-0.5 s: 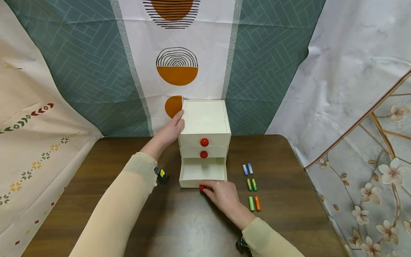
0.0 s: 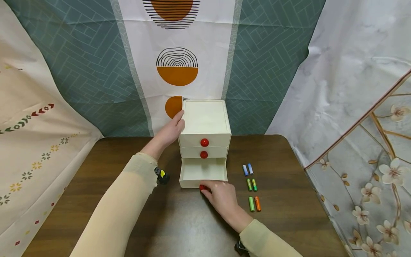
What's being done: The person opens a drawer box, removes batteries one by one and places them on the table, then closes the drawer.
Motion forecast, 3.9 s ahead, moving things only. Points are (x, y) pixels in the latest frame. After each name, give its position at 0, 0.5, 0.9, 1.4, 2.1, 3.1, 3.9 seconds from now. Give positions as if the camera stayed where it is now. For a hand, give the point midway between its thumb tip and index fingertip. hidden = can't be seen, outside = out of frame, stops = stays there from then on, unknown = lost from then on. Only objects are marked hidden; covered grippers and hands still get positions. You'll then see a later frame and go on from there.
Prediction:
white drawer with red knob: (203, 178) (203, 179) (203, 178) (204, 173) (203, 164) stops
right hand: (198, 188) (198, 188) (199, 188) (200, 180) (200, 169) stops

